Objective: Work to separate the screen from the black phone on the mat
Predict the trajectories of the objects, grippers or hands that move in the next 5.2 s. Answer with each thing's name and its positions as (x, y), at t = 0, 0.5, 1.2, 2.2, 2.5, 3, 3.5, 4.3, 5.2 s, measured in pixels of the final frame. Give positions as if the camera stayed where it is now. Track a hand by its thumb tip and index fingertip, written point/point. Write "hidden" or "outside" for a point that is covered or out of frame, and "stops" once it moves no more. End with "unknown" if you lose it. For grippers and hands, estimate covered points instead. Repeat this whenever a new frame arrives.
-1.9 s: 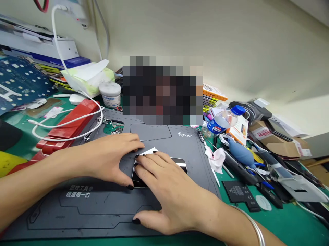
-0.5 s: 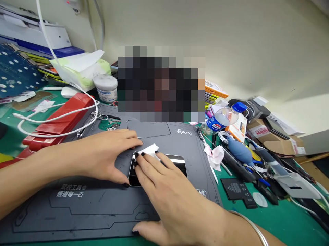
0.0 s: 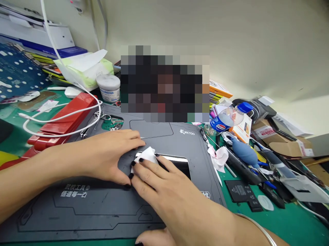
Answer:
white cleaning cloth: (144, 159) (153, 159) (147, 165) (159, 173) (167, 170) (164, 172) (164, 168) (159, 176) (152, 171)
left hand: (128, 178)/(142, 151) (128, 182)/(144, 147) (126, 180)/(144, 146) (127, 181)/(144, 146) (125, 179)/(143, 146) (125, 180)/(143, 146) (129, 179)/(141, 152) (128, 178)/(140, 154) (129, 180)/(146, 159)
right hand: (133, 244)/(129, 178) (140, 227)/(138, 180) (136, 228)/(134, 189) (155, 236)/(151, 200) (154, 216)/(159, 191) (155, 224)/(159, 189) (157, 230)/(160, 187) (157, 229)/(159, 197) (149, 227)/(148, 179)

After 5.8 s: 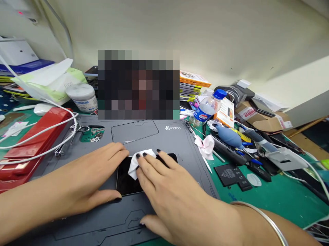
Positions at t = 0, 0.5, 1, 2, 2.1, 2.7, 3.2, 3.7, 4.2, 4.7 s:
white cleaning cloth: (141, 162) (144, 163) (143, 163) (141, 158) (140, 156) (166, 154) (164, 171) (169, 171) (173, 168) (173, 158)
right hand: (136, 220)/(138, 170) (130, 213)/(136, 167) (130, 209)/(138, 168) (134, 188)/(141, 159) (136, 185)/(142, 160) (152, 182)/(164, 166) (152, 220)/(166, 203) (160, 204)/(164, 178) (162, 219)/(163, 174) (163, 213)/(166, 169)

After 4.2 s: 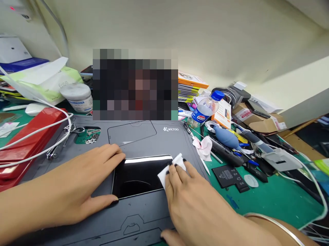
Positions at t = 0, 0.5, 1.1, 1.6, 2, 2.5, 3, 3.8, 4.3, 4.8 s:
white cleaning cloth: (171, 171) (171, 160) (168, 179) (153, 179) (125, 183) (159, 182) (172, 179) (136, 159) (121, 180) (150, 186)
left hand: (111, 188)/(127, 164) (114, 187)/(127, 163) (110, 188)/(126, 164) (130, 193)/(137, 160) (111, 181)/(123, 167) (113, 185)/(123, 161) (112, 184)/(124, 163) unknown
right hand: (160, 224)/(161, 177) (161, 218)/(163, 172) (157, 211)/(153, 184) (142, 217)/(135, 186) (121, 223)/(111, 193) (141, 214)/(144, 186) (125, 237)/(152, 179) (112, 242)/(124, 169) outside/(110, 192) (131, 234)/(135, 193)

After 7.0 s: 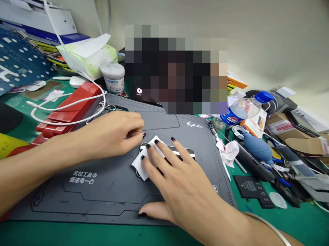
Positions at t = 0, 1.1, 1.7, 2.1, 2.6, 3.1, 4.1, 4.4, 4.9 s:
white cleaning cloth: (148, 159) (148, 160) (147, 160) (148, 162) (174, 164) (161, 148) (142, 165) (172, 155) (147, 159)
right hand: (131, 210)/(142, 159) (129, 220)/(140, 159) (132, 219)/(141, 159) (134, 220)/(141, 161) (142, 216)/(165, 165) (130, 213)/(154, 149) (133, 218)/(130, 166) (137, 207)/(163, 152) (121, 245)/(141, 159)

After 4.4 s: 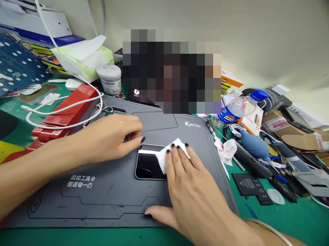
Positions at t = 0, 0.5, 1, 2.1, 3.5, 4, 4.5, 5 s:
white cleaning cloth: (171, 154) (145, 159) (178, 174) (214, 146) (201, 165) (213, 136) (191, 177) (192, 173)
left hand: (137, 136)/(129, 142) (138, 134)/(134, 138) (140, 135)/(134, 141) (128, 166)/(140, 151) (131, 164)/(139, 150) (128, 163)/(139, 151) (130, 164)/(138, 151) (128, 165)/(135, 155)
right hand: (136, 207)/(162, 151) (120, 245)/(139, 159) (150, 199)/(166, 169) (226, 137)/(222, 146) (215, 163)/(211, 174) (230, 123)/(218, 132) (201, 143)/(198, 153) (193, 148)/(194, 157)

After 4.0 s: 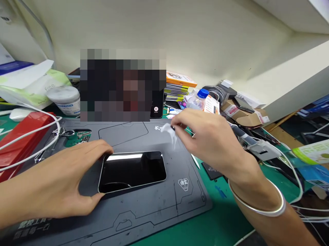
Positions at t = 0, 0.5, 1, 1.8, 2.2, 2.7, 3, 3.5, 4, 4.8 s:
white cleaning cloth: (169, 134) (157, 177) (158, 172) (154, 128) (147, 139) (130, 162) (158, 159) (150, 152) (137, 156) (128, 151)
left hand: (95, 183)/(107, 167) (99, 183)/(107, 167) (97, 185)/(104, 172) (99, 183)/(110, 165) (98, 184)/(109, 167) (97, 184)/(108, 167) (93, 187)/(109, 167) (97, 182)/(113, 163) (98, 183)/(112, 166) (97, 179)/(111, 166)
right hand: (177, 120)/(172, 129) (162, 143)/(162, 152) (160, 149)/(161, 157) (176, 118)/(176, 123) (160, 128)/(160, 131) (132, 191)/(129, 184) (149, 197)/(153, 182) (134, 193)/(145, 168) (122, 205)/(128, 169) (121, 191)/(125, 161)

